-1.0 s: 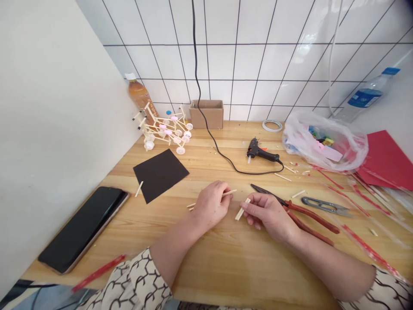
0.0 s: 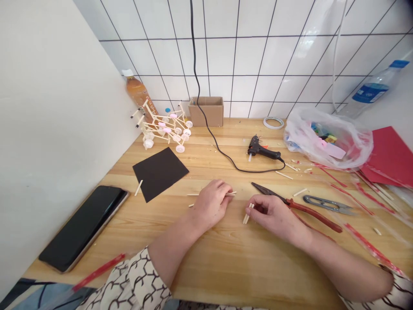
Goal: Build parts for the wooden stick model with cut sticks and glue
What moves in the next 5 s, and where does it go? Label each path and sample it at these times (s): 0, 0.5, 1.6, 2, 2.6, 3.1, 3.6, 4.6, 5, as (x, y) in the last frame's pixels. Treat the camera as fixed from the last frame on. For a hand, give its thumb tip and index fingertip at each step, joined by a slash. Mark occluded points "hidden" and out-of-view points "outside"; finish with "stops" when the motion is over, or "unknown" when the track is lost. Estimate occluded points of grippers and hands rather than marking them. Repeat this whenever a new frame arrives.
long wooden stick: (228, 194) (228, 191) hidden hidden hidden hidden hidden hidden (200, 212)
short wooden stick: (249, 214) (249, 214) (249, 225) stops
short wooden stick: (247, 214) (247, 213) (247, 202) (248, 203) (250, 206) (250, 210) (247, 209) (246, 213) (243, 207)
left hand: (230, 196)/(231, 197) (222, 191)/(225, 195) (244, 202)/(244, 207) (245, 203)/(246, 211) (249, 207)/(249, 214) (247, 213)/(247, 223) (246, 209)/(246, 221) (246, 213)/(246, 226) (242, 218)/(242, 232)
right hand: (246, 211)/(248, 218) (248, 209)/(248, 216) (246, 204)/(251, 215) (245, 205)/(252, 217) (246, 209)/(250, 221) (245, 213)/(249, 226) (252, 205)/(248, 219) (250, 206)/(250, 224) (245, 221)/(252, 230)

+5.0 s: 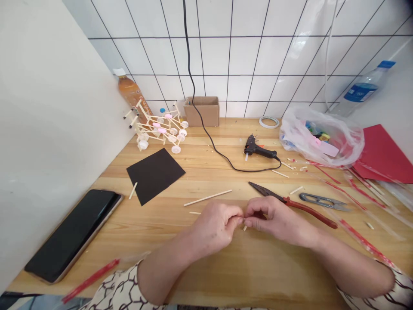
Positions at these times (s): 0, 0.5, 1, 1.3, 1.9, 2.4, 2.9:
long wooden stick: (197, 214) (204, 188) (225, 175) (227, 177) (232, 183) (232, 183) (237, 188)
short wooden stick: (241, 207) (237, 199) (233, 192) (232, 195) (235, 201) (231, 201) (233, 206)
left hand: (240, 218)/(240, 232) (237, 208)/(241, 213) (241, 195)/(241, 201) (239, 194)/(238, 205) (242, 198)/(239, 211) (238, 198)/(233, 212) (239, 206)/(231, 218)
right hand: (243, 221)/(249, 229) (244, 211)/(244, 219) (241, 206)/(239, 211) (237, 211)/(234, 216) (242, 215)/(237, 218) (255, 212)/(252, 212) (299, 225)/(296, 217)

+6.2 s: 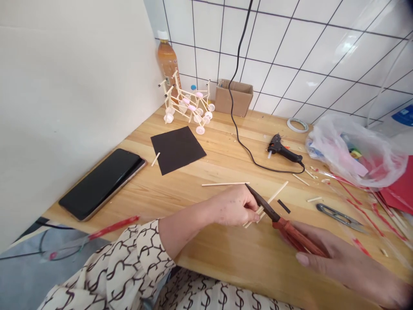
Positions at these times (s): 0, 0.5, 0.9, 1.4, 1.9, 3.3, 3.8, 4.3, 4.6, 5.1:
red-handled pliers: (283, 226) (280, 224) (281, 225) (282, 225) (283, 226) (279, 237) (280, 235) (308, 215) (312, 211) (314, 209)
long wooden stick: (272, 198) (272, 196) (273, 197) (276, 197) (275, 198) (265, 211) (233, 122) stops
short wooden stick: (255, 215) (252, 215) (252, 215) (255, 212) (255, 214) (250, 223) (248, 223) (256, 197) (257, 197) (260, 197)
short wooden stick: hidden hidden hidden hidden hidden hidden (250, 224) (258, 200) (259, 200) (262, 198)
left hand: (259, 220)/(247, 224) (259, 220)/(247, 222) (260, 220)/(249, 224) (261, 218)/(250, 223) (261, 219)/(249, 223) (252, 226)/(247, 231) (253, 226)/(248, 231) (268, 202)/(257, 208) (267, 201)/(257, 207) (263, 204)/(253, 213)
right hand: (297, 255)/(278, 221) (293, 254)/(274, 221) (293, 254)/(276, 221) (301, 260)/(277, 222) (302, 263)/(276, 221) (305, 276)/(285, 260) (309, 275)/(286, 259) (304, 229)/(308, 215) (311, 218)/(310, 210) (258, 197)/(257, 201)

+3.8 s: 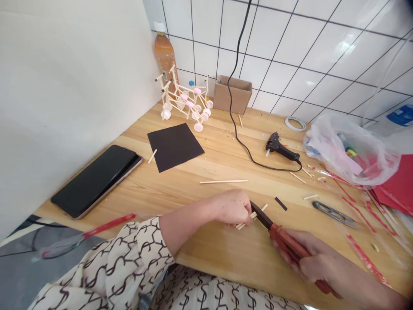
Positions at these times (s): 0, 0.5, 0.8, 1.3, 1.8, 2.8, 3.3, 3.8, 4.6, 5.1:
red-handled pliers: (276, 232) (303, 212) (307, 208) (296, 188) stops
short wooden stick: (246, 220) (254, 194) (255, 194) (258, 194) (259, 194) (261, 193) (258, 194) (256, 191) (256, 195) (257, 199)
short wooden stick: (248, 221) (256, 197) (256, 197) (260, 195) (261, 195) (263, 193) (260, 195) (258, 192) (257, 197) (258, 200)
left hand: (250, 223)/(245, 228) (265, 199)/(254, 205) (265, 199)/(254, 204) (261, 201)/(251, 210) (256, 207)/(256, 208) (261, 201)/(256, 206) (263, 198)/(259, 204) (252, 196)/(250, 205) (247, 201)/(245, 203) (240, 206)/(242, 204)
right hand: (304, 270)/(282, 254) (300, 226)/(304, 212) (307, 215)/(306, 207) (256, 194)/(255, 198) (256, 199)/(252, 206) (255, 193)/(258, 197) (259, 189)/(261, 192) (262, 155)/(265, 158) (291, 168)/(292, 178) (254, 130)/(254, 131)

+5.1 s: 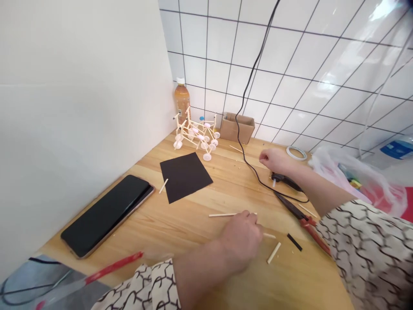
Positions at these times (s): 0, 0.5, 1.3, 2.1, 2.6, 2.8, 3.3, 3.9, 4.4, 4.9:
long wooden stick: (236, 149) (236, 149) (282, 231) (288, 244) (297, 246) (302, 249) (285, 246) (279, 244) (297, 241) (294, 240)
short wooden stick: (268, 235) (269, 235) (259, 231) (277, 237) (285, 245) (290, 248) (278, 244) (273, 244) (288, 241) (286, 240)
short wooden stick: (270, 237) (269, 237) (259, 232) hidden hidden hidden hidden hidden hidden hidden
left hand: (251, 244)/(253, 241) (254, 248)/(252, 243) (254, 231)/(251, 235) (278, 243)/(273, 249) (287, 251)/(279, 260) (289, 253)/(280, 264) (274, 233)/(277, 238) (274, 233)/(279, 239) (288, 244)/(283, 256) (291, 255)/(281, 263)
right hand: (259, 161)/(259, 162) (240, 150)/(241, 147) (294, 233)/(291, 236) (289, 241)/(287, 246) (288, 248)/(286, 240) (288, 252)/(282, 250) (275, 244)/(273, 253) (270, 246)/(270, 257) (285, 243)/(285, 245) (281, 245)/(281, 248)

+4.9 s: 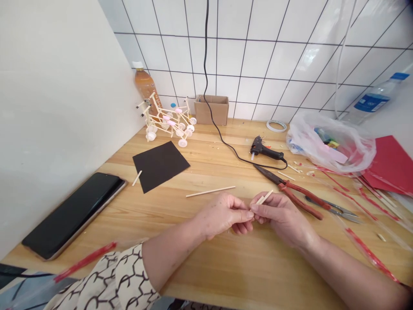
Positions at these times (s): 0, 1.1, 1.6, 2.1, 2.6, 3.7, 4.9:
red-handled pliers: (285, 187) (285, 187) (285, 187) (285, 187) (285, 187) (286, 187) (269, 203)
long wooden stick: (263, 200) (261, 202) (252, 202) (246, 190) (246, 190) (240, 187) (240, 189)
short wooden stick: (258, 202) hidden (246, 206) (242, 195) (243, 195) (236, 189) (236, 191)
left hand: (262, 215)/(256, 224) (257, 212)/(256, 222) (253, 206)/(253, 215) (249, 198)/(247, 206) (255, 197)/(248, 208) (240, 191)/(241, 201) (240, 194)/(238, 204)
right hand: (251, 207)/(254, 210) (251, 205)/(254, 212) (253, 202)/(250, 203) (245, 214)/(240, 201) (248, 212)/(238, 202) (292, 200)/(298, 206) (276, 220)/(263, 210)

